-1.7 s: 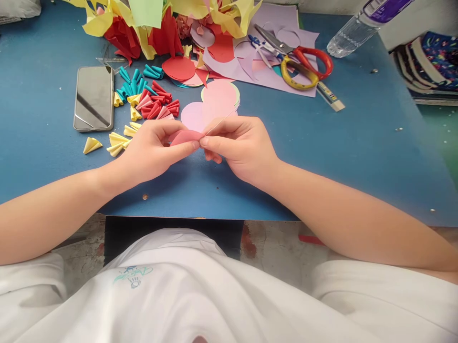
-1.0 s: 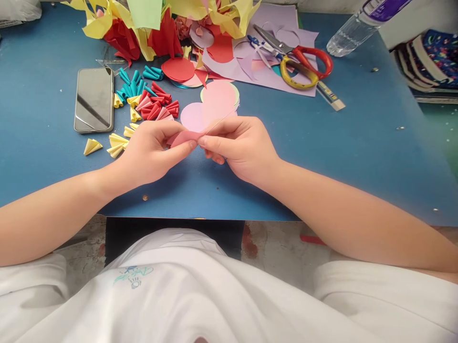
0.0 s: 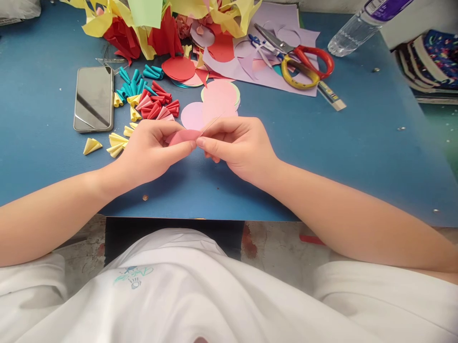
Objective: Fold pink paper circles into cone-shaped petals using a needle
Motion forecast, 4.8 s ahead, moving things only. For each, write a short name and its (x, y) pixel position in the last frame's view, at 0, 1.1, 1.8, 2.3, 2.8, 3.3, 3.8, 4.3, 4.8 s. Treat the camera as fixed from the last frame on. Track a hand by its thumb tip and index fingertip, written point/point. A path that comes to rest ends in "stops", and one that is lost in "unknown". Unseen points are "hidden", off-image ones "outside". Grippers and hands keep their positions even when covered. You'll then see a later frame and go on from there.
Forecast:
left hand: (197, 142)/(189, 154) (200, 153)/(187, 154) (199, 144)/(195, 151) (197, 146)/(185, 156) (198, 146)/(193, 155) (197, 147)/(193, 154) (198, 145)/(184, 160) (198, 151)/(191, 154) (200, 148)/(191, 154)
right hand: (183, 145)/(199, 146) (184, 146)/(200, 147) (191, 143)/(200, 146) (187, 145)/(199, 146) (195, 142)/(200, 145) (194, 141)/(199, 144) (188, 155)/(204, 146) (190, 152)/(201, 145) (193, 145)/(200, 147)

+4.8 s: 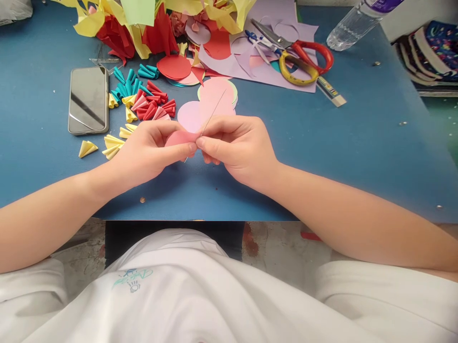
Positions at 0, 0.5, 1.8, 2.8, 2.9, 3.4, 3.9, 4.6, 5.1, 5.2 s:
left hand: (196, 149)/(187, 155) (195, 148)/(191, 152) (195, 151)/(183, 164) (197, 147)/(190, 127) (197, 147)/(191, 130) (196, 149)/(191, 129) (192, 148)/(183, 120) (194, 148)/(182, 156) (192, 144)/(170, 155) (192, 144)/(170, 156)

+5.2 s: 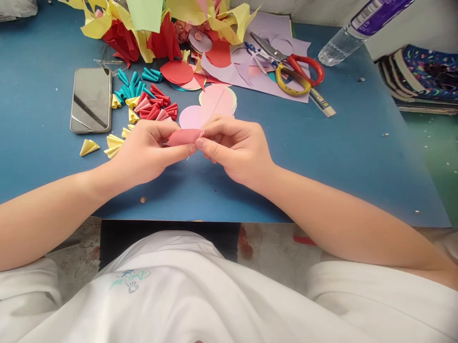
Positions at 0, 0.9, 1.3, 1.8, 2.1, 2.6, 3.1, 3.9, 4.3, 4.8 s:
pink paper circle: (184, 137) (186, 139) (189, 140) (190, 140) (189, 140) (185, 139) (192, 130) (195, 132) (191, 135) (197, 141)
long thin needle: (205, 125) (207, 130) (208, 130) (207, 129) (208, 125) (247, 92) (209, 138) (209, 136) (207, 138) (208, 140)
left hand: (195, 146)/(173, 157) (197, 152)/(183, 160) (197, 151)/(187, 157) (197, 149)/(189, 159) (198, 152)/(188, 161) (183, 154)/(173, 156) (191, 148)/(186, 145) (202, 150)/(195, 147) (193, 143)/(192, 150) (196, 150)/(189, 149)
right hand: (185, 149)/(197, 148) (188, 149)/(198, 150) (183, 153)/(198, 150) (184, 147)/(200, 149) (191, 136)/(197, 141) (225, 89)/(243, 87) (186, 144)/(197, 142) (189, 153)/(197, 146) (190, 148)/(195, 149) (185, 154)/(201, 151)

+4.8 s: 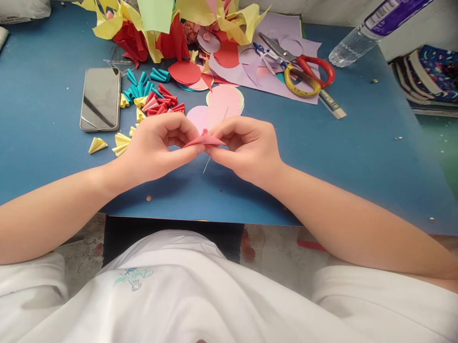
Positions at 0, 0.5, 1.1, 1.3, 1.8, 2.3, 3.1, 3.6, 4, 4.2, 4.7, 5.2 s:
pink paper circle: (205, 140) (204, 142) (196, 134) (192, 132) (192, 132) (189, 133) (187, 131) (192, 138) (194, 139) (192, 143) stops
long thin needle: (216, 139) (215, 141) (213, 143) (214, 140) (223, 120) (219, 127) (211, 130) (220, 133) (219, 132) (218, 134) (217, 134) (214, 135)
left hand: (203, 149)/(196, 148) (213, 153)/(198, 147) (211, 142)/(196, 146) (206, 146)/(175, 140) (202, 148)/(178, 137) (200, 145)/(178, 138) (199, 144)/(175, 133) (208, 154)/(179, 138) (202, 150)/(192, 136) (202, 156)/(190, 143) (203, 156)/(196, 146) (202, 155)/(194, 149)
right hand: (193, 153)/(208, 151) (192, 157)/(207, 154) (201, 140)/(202, 153) (201, 139)/(203, 146) (204, 127)/(208, 127) (203, 135)/(204, 134) (200, 146)/(207, 127) (196, 155)/(204, 152) (193, 148)/(205, 153) (193, 150)/(207, 154) (193, 152)/(208, 154) (194, 154)/(203, 152)

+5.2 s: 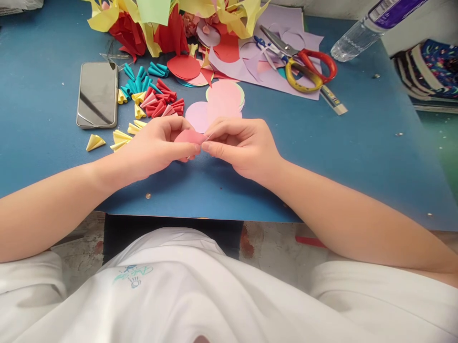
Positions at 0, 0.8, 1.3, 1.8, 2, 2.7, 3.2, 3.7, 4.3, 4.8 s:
long thin needle: (214, 131) (214, 131) (214, 126) (214, 129) (216, 130) (220, 129) (222, 127) (221, 121) (218, 125) (215, 122)
left hand: (201, 152)/(193, 146) (203, 152)/(196, 154) (204, 154)/(197, 151) (201, 151)/(197, 153) (202, 150)/(194, 156) (202, 149)/(199, 153) (206, 152)/(198, 154) (203, 147)/(195, 153) (205, 148)/(196, 158) (202, 150)/(194, 157)
right hand: (194, 151)/(202, 149) (193, 146)/(205, 152) (195, 146)/(204, 148) (193, 150)/(205, 150) (194, 148)/(206, 152) (194, 146)/(210, 151) (195, 147)/(212, 152) (194, 142)/(211, 146) (192, 147)/(209, 150) (192, 149)/(201, 148)

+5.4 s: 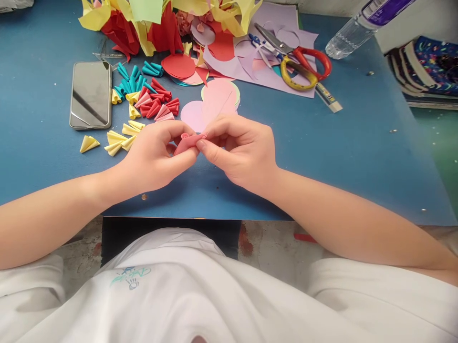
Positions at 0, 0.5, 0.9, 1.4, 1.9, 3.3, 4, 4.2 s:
pink paper circle: (188, 142) (188, 140) (187, 138) (187, 135) (186, 132) (186, 139) stops
left hand: (200, 149)/(190, 156) (198, 147)/(185, 156) (199, 145)/(180, 155) (198, 143)/(183, 153) (193, 141)/(192, 146) (199, 145)/(187, 156) stops
right hand: (187, 146)/(199, 150) (196, 141)/(197, 149) (186, 147)/(200, 146) (194, 141)/(198, 145) (190, 141)/(198, 142) (186, 143)/(202, 147) (186, 145)/(196, 148) (187, 147)/(196, 149)

